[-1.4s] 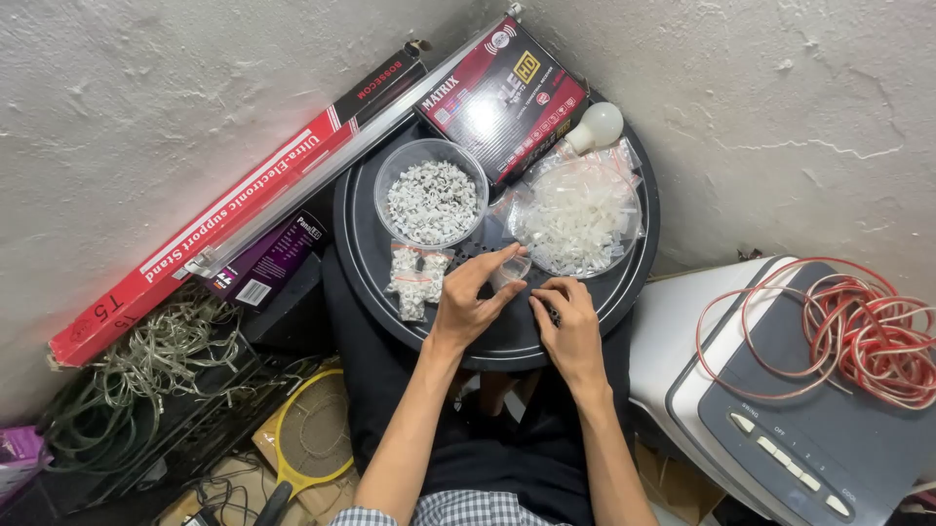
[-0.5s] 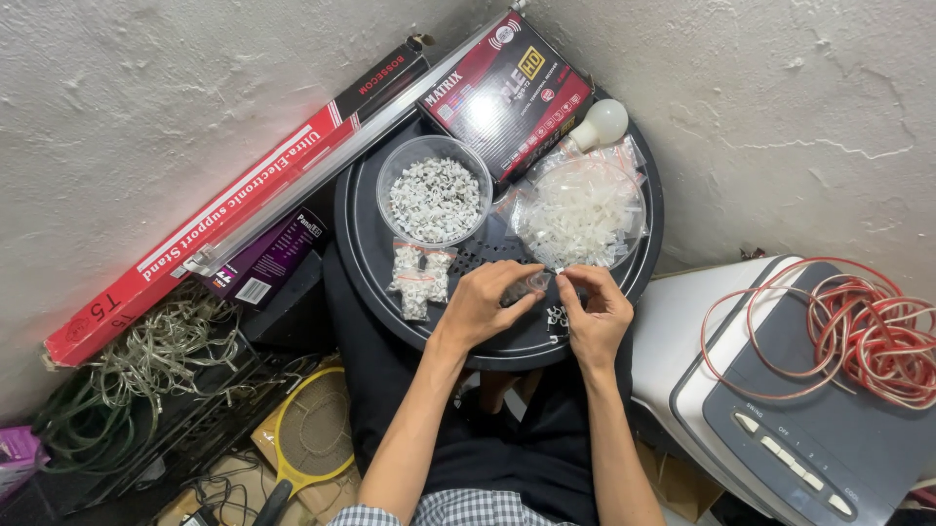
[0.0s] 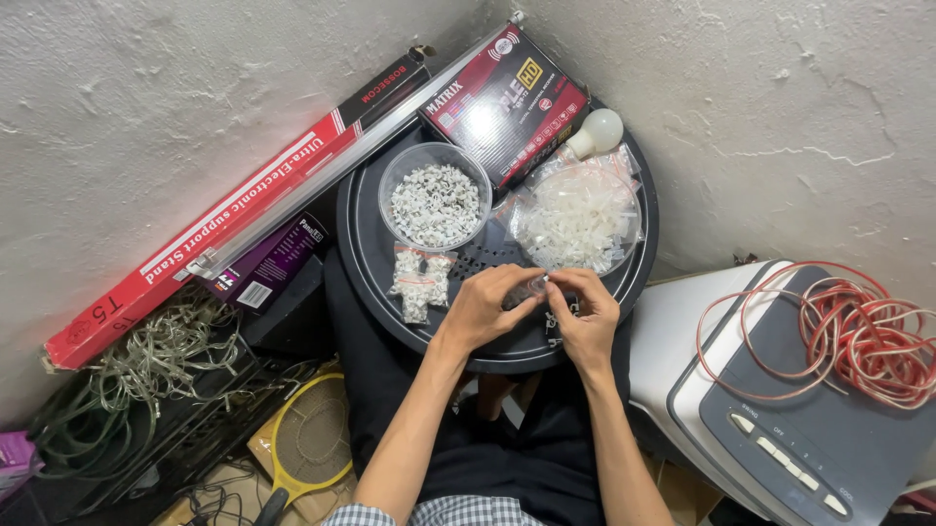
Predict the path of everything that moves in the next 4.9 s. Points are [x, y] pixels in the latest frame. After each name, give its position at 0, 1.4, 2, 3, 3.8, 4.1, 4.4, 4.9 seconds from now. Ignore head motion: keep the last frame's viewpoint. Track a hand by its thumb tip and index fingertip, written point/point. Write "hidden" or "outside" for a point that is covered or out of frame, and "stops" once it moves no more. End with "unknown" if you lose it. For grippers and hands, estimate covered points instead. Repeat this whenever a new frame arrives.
small clear zip bag: [526, 289] [519, 284] [518, 283] [506, 272] [520, 282] [517, 274] [526, 272] [531, 281]
white cable clip: hidden hidden hidden hidden [582, 276] [554, 271] stops
left hand: [538, 298]/[543, 272] [540, 289]/[536, 261] [539, 289]/[534, 263] [511, 268]/[523, 248] [533, 290]/[531, 272] [537, 292]/[530, 254] [526, 283]/[538, 248] [540, 295]/[540, 265]
right hand: [545, 283]/[548, 275] [547, 318]/[533, 309] [539, 316]/[545, 312] [569, 314]/[564, 280] [574, 275]/[583, 276] [555, 277]/[557, 272] [563, 267]/[568, 249] [546, 275]/[556, 275]

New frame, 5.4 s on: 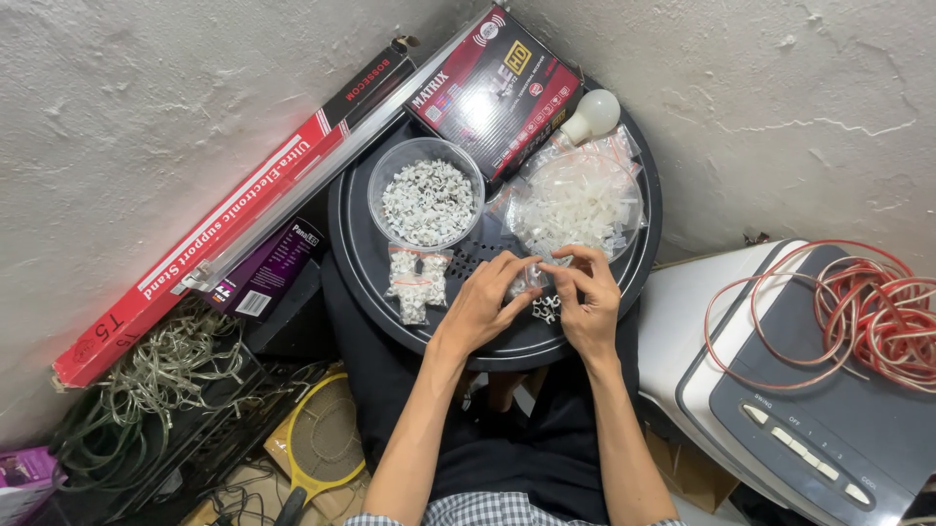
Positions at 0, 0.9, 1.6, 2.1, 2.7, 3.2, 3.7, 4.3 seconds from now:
small clear zip bag: [528, 279] [522, 277] [528, 277] [514, 280] [506, 278] [510, 273] [527, 286] [533, 282]
left hand: [539, 293]/[539, 262] [532, 293]/[536, 256] [530, 298]/[535, 261] [533, 290]/[530, 252] [524, 287]/[524, 243] [527, 287]/[513, 253] [546, 302]/[541, 270] [548, 295]/[548, 266]
right hand: [554, 266]/[538, 267] [533, 275]/[520, 272] [521, 281]/[522, 279] [545, 290]/[542, 269] [532, 320]/[526, 294] [531, 316]/[527, 308] [575, 275]/[579, 268] [565, 272]/[576, 263]

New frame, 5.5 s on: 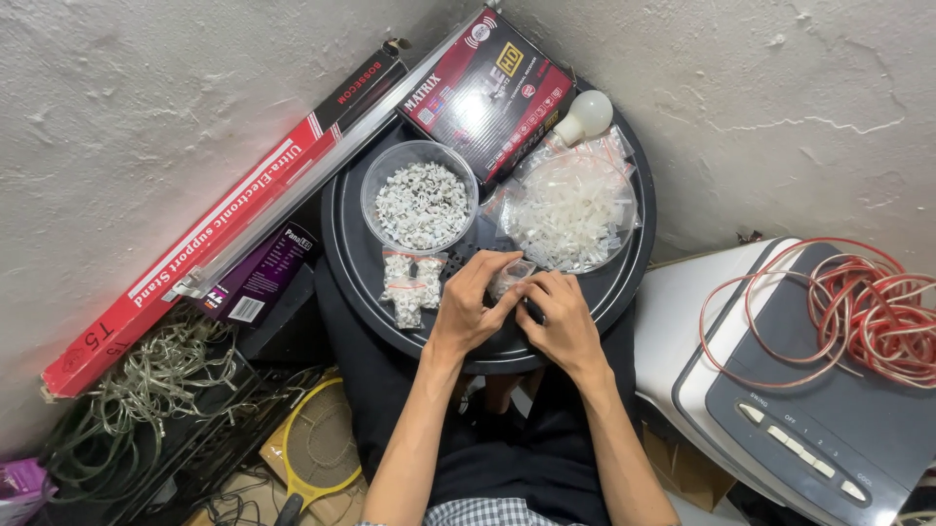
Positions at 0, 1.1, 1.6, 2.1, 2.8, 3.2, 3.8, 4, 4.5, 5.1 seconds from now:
white cable clip: hidden hidden hidden hidden hidden [556, 289] [554, 269] [542, 273] [535, 275] hidden
right hand: [515, 300]/[517, 299] [541, 279]/[551, 268] [540, 324]/[532, 311] [530, 308]/[524, 301] [543, 312]/[536, 305] [559, 293]/[556, 285] [554, 274]/[561, 272] [540, 278]/[548, 275] [533, 280]/[539, 278] [558, 280]/[539, 274]

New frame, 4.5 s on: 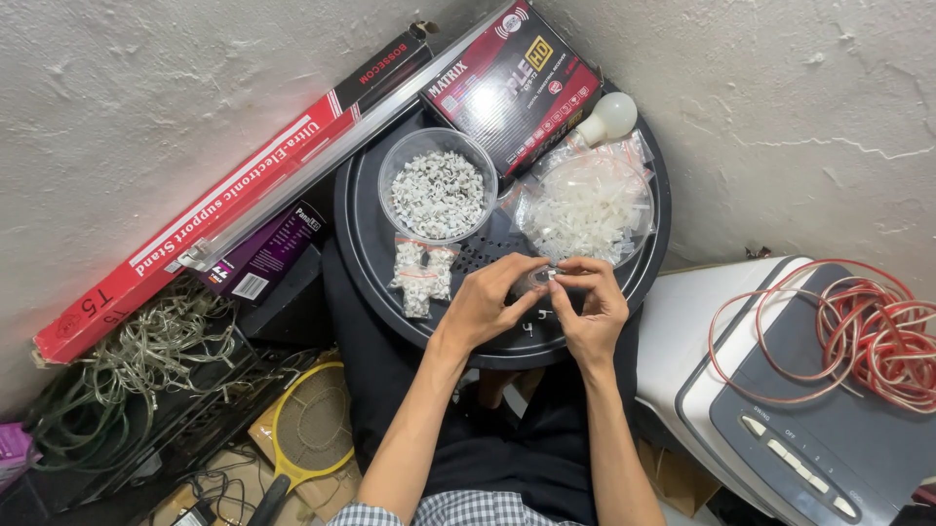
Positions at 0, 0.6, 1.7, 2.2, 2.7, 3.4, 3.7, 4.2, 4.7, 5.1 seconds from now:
small clear zip bag: [532, 279] [531, 278] [537, 280] [528, 277] [525, 286] [511, 274] [509, 275] [512, 278] stops
left hand: [545, 290]/[547, 263] [545, 287]/[543, 263] [539, 288]/[544, 268] [537, 286]/[542, 260] [537, 291]/[543, 265] [531, 275]/[529, 252] [530, 275]/[527, 256] [536, 278]/[526, 269] [543, 282]/[526, 275] [541, 283]/[528, 278]
right hand: [548, 278]/[555, 276] [578, 279]/[557, 272] [527, 283]/[534, 286] [552, 275]/[540, 273] [538, 296]/[520, 278] [566, 327]/[564, 304] [540, 313]/[536, 300] [528, 300]/[528, 293] [545, 316]/[541, 296] [560, 301]/[552, 292]

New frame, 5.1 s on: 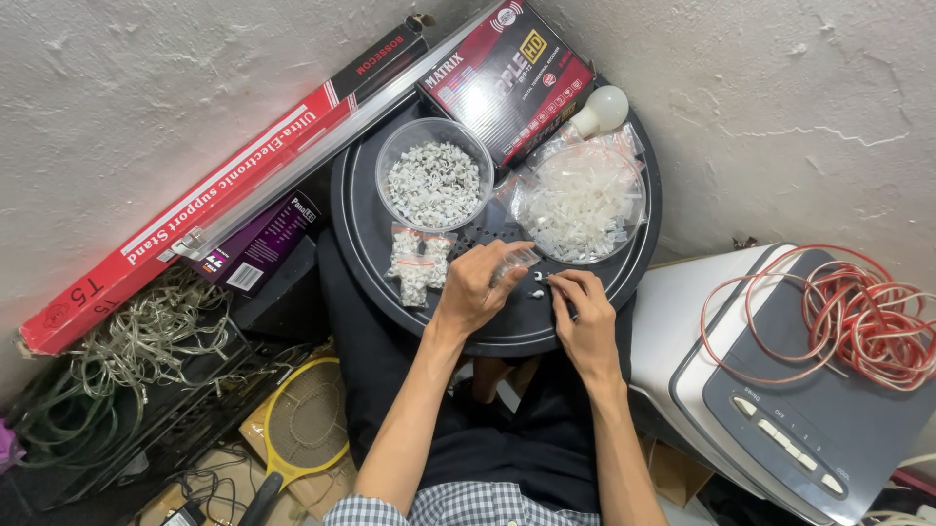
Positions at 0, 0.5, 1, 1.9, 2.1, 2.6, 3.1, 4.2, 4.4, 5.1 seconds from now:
left hand: [538, 264]/[525, 262] [537, 265]/[527, 258] [538, 267]/[531, 244] [531, 274]/[523, 232] [537, 276]/[532, 242] [540, 283]/[538, 251] [536, 282]/[538, 254] [533, 273]/[540, 248] stops
right hand: [554, 288]/[547, 280] [567, 292]/[556, 275] [565, 283]/[565, 276] [562, 254]/[565, 249] [561, 251]/[565, 248] [551, 264]/[563, 256] [554, 263]/[537, 255] [549, 279]/[546, 244] [529, 277]/[534, 243] [531, 272]/[542, 244]

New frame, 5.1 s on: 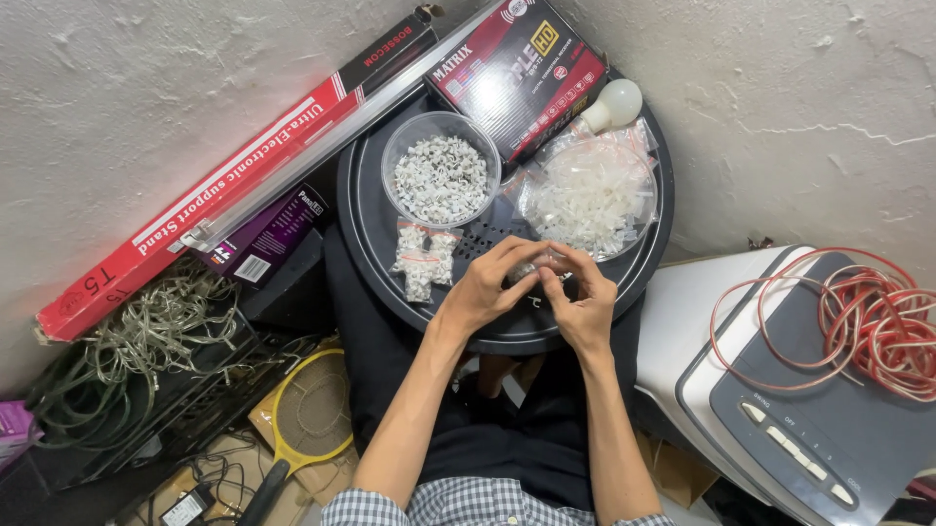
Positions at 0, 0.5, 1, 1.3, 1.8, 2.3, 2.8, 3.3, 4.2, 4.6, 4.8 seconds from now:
small clear zip bag: [537, 266] [535, 268] [531, 262] [521, 254] [482, 245] [460, 246] [442, 253] [441, 246] [448, 255] stops
left hand: [543, 271]/[550, 246] [547, 279]/[552, 247] [548, 271]/[546, 239] [538, 260]/[535, 229] [496, 251]/[490, 216] [473, 246]/[469, 221] [453, 253]/[452, 233] [455, 251]/[450, 227] [457, 257]/[458, 237] stops
right hand: [537, 270]/[550, 241] [568, 262]/[553, 243] [612, 259]/[591, 243] [606, 262]/[574, 258] [613, 259]/[606, 242] [597, 252]/[572, 242] [560, 238]/[548, 255] [433, 182]/[428, 180] [428, 187]/[442, 194] [425, 196]/[447, 197] [433, 176]/[446, 183]

